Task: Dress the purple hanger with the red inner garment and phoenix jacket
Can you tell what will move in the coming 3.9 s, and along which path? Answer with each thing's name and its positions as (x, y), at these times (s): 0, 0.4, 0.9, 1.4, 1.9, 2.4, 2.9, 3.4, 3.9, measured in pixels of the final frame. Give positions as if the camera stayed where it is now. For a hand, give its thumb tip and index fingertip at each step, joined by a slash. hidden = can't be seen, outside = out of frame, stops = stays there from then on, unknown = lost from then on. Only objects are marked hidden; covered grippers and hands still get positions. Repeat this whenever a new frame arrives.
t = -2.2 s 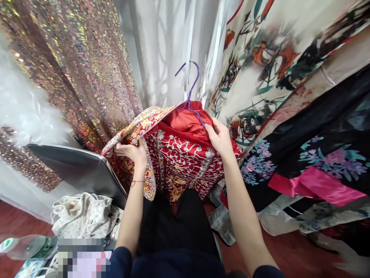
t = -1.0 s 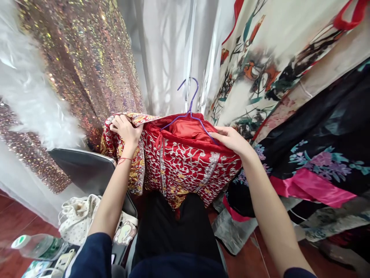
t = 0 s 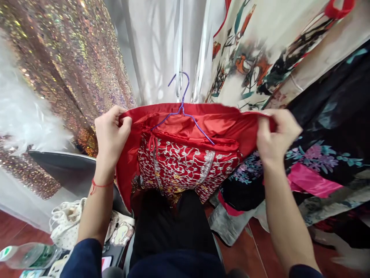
red and gold embroidered phoenix jacket: (185, 124) (183, 144) (178, 150) (177, 154) (177, 154) (178, 156) (181, 160) (184, 163) (182, 161)
left hand: (125, 121)/(130, 121) (185, 154)/(178, 146) (208, 152)/(210, 155) (198, 148)/(205, 145) (193, 170)/(195, 171) (189, 175)/(191, 178) (178, 167)/(179, 172) (173, 177)/(175, 178) (174, 178)/(175, 181)
right hand: (265, 115)/(255, 115) (255, 153)/(251, 151) (234, 168)/(236, 179) (213, 169)/(214, 177) (228, 142)/(227, 139) (238, 155)/(230, 166) (220, 171)/(226, 178) (232, 199)/(237, 215) (208, 150)/(216, 139)

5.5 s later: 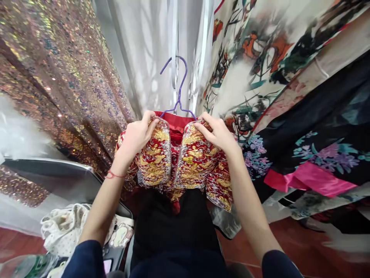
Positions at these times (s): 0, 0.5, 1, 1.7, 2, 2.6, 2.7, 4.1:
red and gold embroidered phoenix jacket: (176, 154) (175, 156) (179, 155) (181, 146) stops
left hand: (157, 122)/(154, 117) (140, 133)/(136, 134) (141, 149)/(126, 139) (153, 181)/(154, 181) (160, 186)/(162, 184) (173, 195)/(172, 191) (175, 196)/(175, 193) (182, 198)/(181, 198)
right hand: (196, 124)/(196, 126) (190, 125)/(191, 120) (182, 178)/(181, 179) (181, 191)/(182, 194) (180, 191)/(179, 194) (180, 195)/(182, 195) stops

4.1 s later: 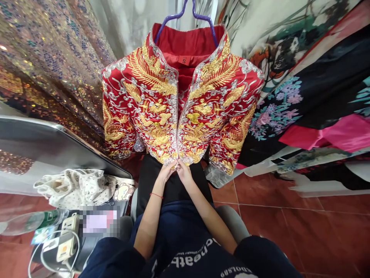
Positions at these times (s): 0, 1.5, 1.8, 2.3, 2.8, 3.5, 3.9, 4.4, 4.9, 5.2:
red and gold embroidered phoenix jacket: (180, 104) (181, 104) (181, 105) (181, 106) (180, 106) (181, 106) (180, 107) (180, 108) (174, 110) (173, 108)
left hand: (178, 160)/(177, 160) (173, 165)/(170, 160) (172, 166)/(171, 160) (174, 167)/(170, 159) (173, 166)/(169, 158) (175, 166)/(167, 156) (181, 169)/(176, 169) (179, 145)/(178, 152) (179, 142)/(173, 149) (180, 139)/(178, 146)
right hand: (178, 160)/(179, 159) (173, 168)/(171, 174) (174, 167)/(173, 171) (174, 168)/(175, 172) (174, 166)/(175, 170) (176, 149)/(175, 152) (177, 140)/(175, 143) (178, 141)/(178, 145) (176, 93)/(177, 103) (179, 78)/(179, 90)

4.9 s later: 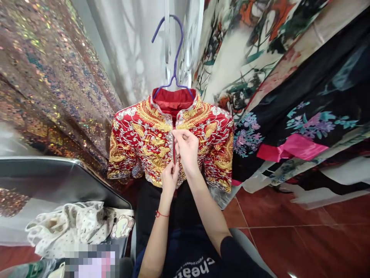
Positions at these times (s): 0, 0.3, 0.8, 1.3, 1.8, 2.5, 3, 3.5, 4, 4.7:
left hand: (178, 164)/(174, 172) (179, 162)/(178, 169) (168, 123)/(170, 112) (168, 120)/(168, 120) (138, 108)/(138, 110) (137, 113)/(138, 118) (133, 109)/(132, 117) (136, 112)/(134, 121) (137, 116)/(136, 124) (137, 118)/(137, 123)
right hand: (173, 129)/(174, 135) (174, 119)/(175, 126) (173, 123)/(171, 130) (172, 124)/(174, 137) (210, 106)/(207, 108) (205, 109)/(206, 111) (201, 104)/(201, 116) (190, 122)/(189, 124) (178, 129)/(174, 127) (179, 131)/(175, 128)

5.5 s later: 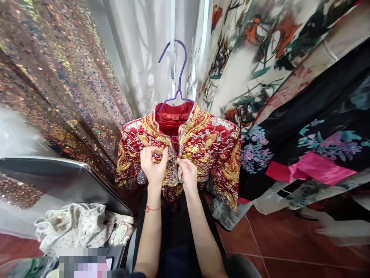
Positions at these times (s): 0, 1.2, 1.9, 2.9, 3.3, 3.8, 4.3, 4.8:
red and gold embroidered phoenix jacket: (178, 153) (179, 149) (180, 147) (178, 149) (190, 151) (194, 156) (198, 158) (224, 170)
left hand: (165, 148)/(161, 151) (169, 180)/(166, 185) (164, 178)/(161, 186) (161, 145)/(154, 138) (138, 124)/(130, 121) (169, 132)/(157, 116) (162, 122)/(153, 111) (153, 130)/(150, 118)
right hand: (178, 158)/(178, 164) (175, 180)/(177, 185) (176, 181)/(176, 182) (193, 118)/(196, 121) (194, 119)/(195, 121) (193, 123)/(197, 125) (198, 121)/(201, 126) (232, 132)/(230, 142)

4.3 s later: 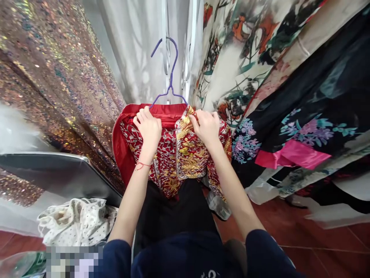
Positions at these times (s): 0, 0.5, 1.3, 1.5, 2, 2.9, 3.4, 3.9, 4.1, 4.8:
red and gold embroidered phoenix jacket: (192, 151) (216, 160) (243, 222) (234, 226) (230, 236) (217, 256) outside outside (219, 241) (156, 179)
left hand: (157, 118)/(149, 107) (149, 125)/(146, 114) (239, 227)/(229, 205) (255, 235)/(219, 198) (221, 230)/(221, 233) (162, 224)/(161, 220) (199, 218)/(191, 224) (259, 246)/(250, 250) (211, 197)/(214, 186) (130, 155)/(138, 150)
right hand: (191, 115)/(195, 121) (222, 124)/(221, 135) (254, 185)/(244, 191) (232, 215)/(222, 209) (241, 180)/(232, 165) (264, 244)/(282, 251) outside/(309, 253) (232, 225)/(223, 189) (245, 196)/(243, 178) (176, 168)/(169, 154)

